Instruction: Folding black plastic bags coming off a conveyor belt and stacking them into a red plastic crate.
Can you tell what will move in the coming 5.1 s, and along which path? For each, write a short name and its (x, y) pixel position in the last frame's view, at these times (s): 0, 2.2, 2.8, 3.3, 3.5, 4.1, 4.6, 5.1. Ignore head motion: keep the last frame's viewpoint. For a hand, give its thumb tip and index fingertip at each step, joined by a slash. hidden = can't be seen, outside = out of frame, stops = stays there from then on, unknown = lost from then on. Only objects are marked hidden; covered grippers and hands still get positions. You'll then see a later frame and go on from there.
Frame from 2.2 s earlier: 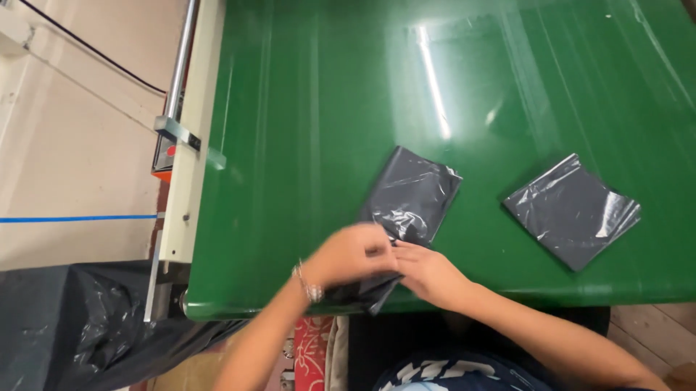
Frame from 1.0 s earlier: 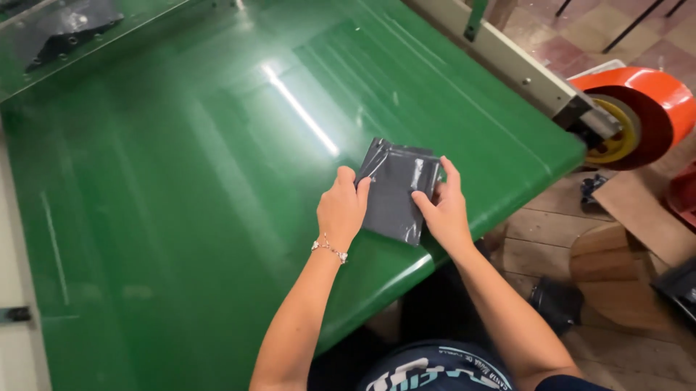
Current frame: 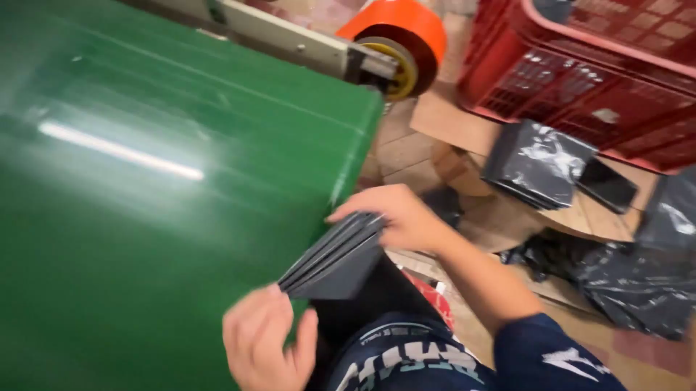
black plastic bag: hidden outside outside (149, 221) (157, 225) (153, 226) (134, 334) (186, 225)
left hand: (309, 311)/(289, 305) outside (276, 378)/(261, 376) (298, 319)/(261, 295) (298, 315)/(263, 295) (286, 300)/(253, 298) outside (69, 281)/(65, 286)

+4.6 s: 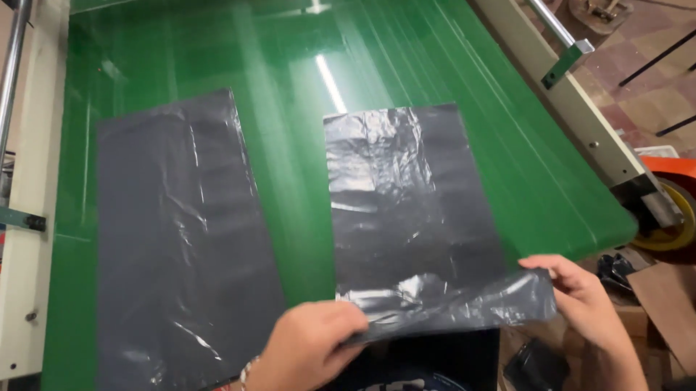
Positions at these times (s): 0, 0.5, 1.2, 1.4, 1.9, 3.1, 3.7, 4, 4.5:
black plastic bag: (415, 228) (401, 189) (402, 190) (404, 192) (399, 209) (404, 217) (433, 218) (442, 225) (437, 217)
left hand: (363, 335)/(361, 328) (333, 159)/(325, 159) (321, 155)/(322, 155) (357, 167)/(357, 165) (344, 228)/(340, 200) (352, 260)/(351, 245) (396, 180)/(397, 200) (415, 204)/(399, 205) (315, 326)/(279, 270)
right hand: (539, 283)/(525, 267) (453, 152)/(465, 149) (435, 138)/(445, 113) (433, 136)/(441, 125) (463, 213)/(457, 209) (421, 230)/(431, 192) (444, 239)/(436, 247) (461, 243)/(454, 236) (363, 311)/(350, 281)

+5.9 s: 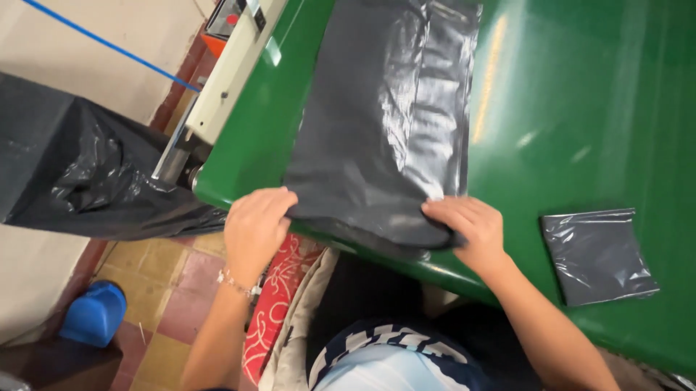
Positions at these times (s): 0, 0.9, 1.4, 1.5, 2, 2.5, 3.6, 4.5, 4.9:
black plastic bag: (386, 119) (419, 122) (429, 122) (427, 119) (424, 124) (417, 132) (419, 160) (459, 173) (451, 179)
left hand: (288, 214)/(297, 200) (376, 78)/(354, 60) (355, 151)/(335, 119) (349, 157)/(336, 122) (371, 150)/(366, 109) (427, 141)/(422, 120) (421, 170)/(424, 133) (418, 142)/(420, 168) (432, 153)/(410, 150)
right hand: (448, 221)/(423, 213) (485, 80)/(491, 79) (504, 157)/(521, 143) (497, 184)/(512, 161) (493, 154)/(517, 128) (462, 92)/(478, 69) (395, 164)/(414, 121) (437, 225)/(428, 216) (462, 208)/(458, 187)

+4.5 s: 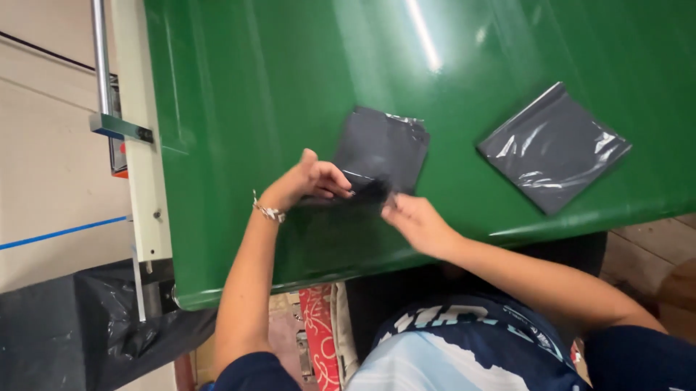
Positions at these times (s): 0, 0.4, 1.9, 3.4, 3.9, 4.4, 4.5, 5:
black plastic bag: (378, 157) (379, 164) (568, 138) outside outside hidden hidden hidden
left hand: (321, 158)/(345, 174) (346, 154)/(327, 163) (540, 123)/(514, 99) (558, 302)/(554, 301) (573, 308)/(566, 307) (536, 293)/(538, 292) (522, 293)/(526, 293) (486, 285)/(485, 283)
right hand: (389, 214)/(375, 212) (401, 185)/(390, 166) (516, 177)/(538, 141) outside outside outside (654, 197)/(666, 179) (585, 128)/(601, 100)

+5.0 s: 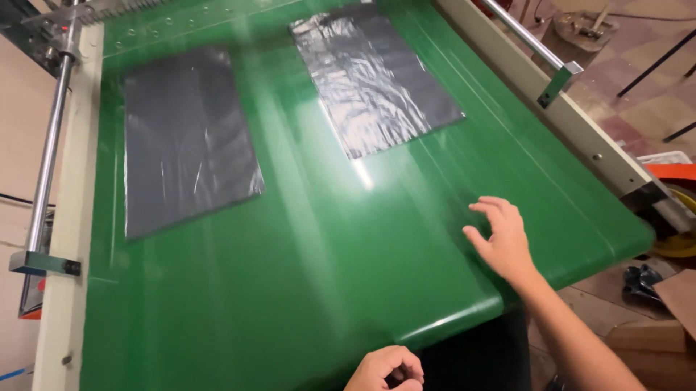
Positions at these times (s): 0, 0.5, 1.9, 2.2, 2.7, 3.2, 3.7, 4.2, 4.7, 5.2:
black plastic bag: (373, 79) (434, 184) (425, 231) (414, 214) (409, 205) (406, 206) (420, 229) (427, 232) (441, 224) (426, 231)
left hand: (421, 381)/(419, 378) (451, 344)/(455, 304) (366, 246)/(356, 253) (350, 199)/(338, 196) (340, 194)/(330, 183) (402, 228)/(393, 206) (383, 246)/(381, 217) (345, 265)/(343, 245) (398, 235)/(395, 213) (390, 291)/(378, 251)
right hand: (469, 228)/(473, 208) (515, 229)/(554, 207) (514, 234)/(507, 227) (460, 171)/(474, 174) (464, 162)/(471, 160) (431, 159)/(445, 139) (465, 194)/(464, 192) (492, 245)/(482, 235) (433, 252)/(429, 207) (448, 237)/(456, 201)

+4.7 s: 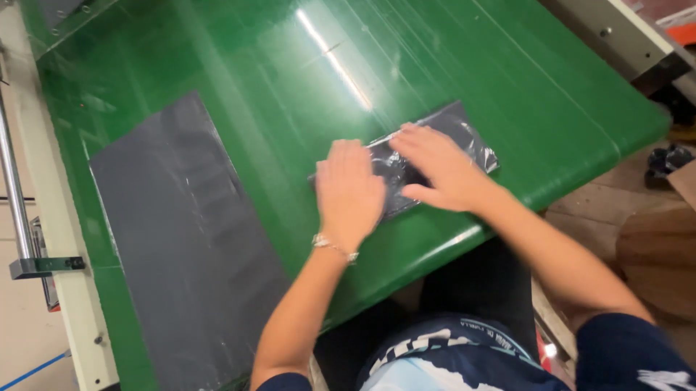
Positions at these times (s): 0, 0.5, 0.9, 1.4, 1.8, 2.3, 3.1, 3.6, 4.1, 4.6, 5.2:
black plastic bag: (400, 166) (392, 173) (402, 172) (397, 188) (411, 174) (397, 172) stops
black plastic bag: (185, 248) (185, 248) (185, 248) (185, 248) (185, 248) (185, 248) (184, 265) (188, 261) (208, 257) (243, 222) (250, 217)
left hand: (369, 179)/(361, 157) (369, 238)/(351, 199) (388, 243)/(379, 221) (388, 250)/(377, 249) (371, 171)/(370, 179) (342, 311)/(303, 258) (277, 324)/(260, 315) (243, 328)/(233, 327) (213, 382)/(204, 373) (124, 253)/(125, 255) (150, 244)/(141, 248)
right hand: (401, 195)/(394, 145) (425, 170)/(430, 129) (387, 237)/(376, 206) (385, 253)/(374, 225) (430, 186)/(424, 185) (359, 284)/(349, 262) (268, 298)/(234, 307) (257, 301)/(233, 299) (289, 312)/(278, 303) (262, 172)/(259, 164) (249, 153)/(256, 135)

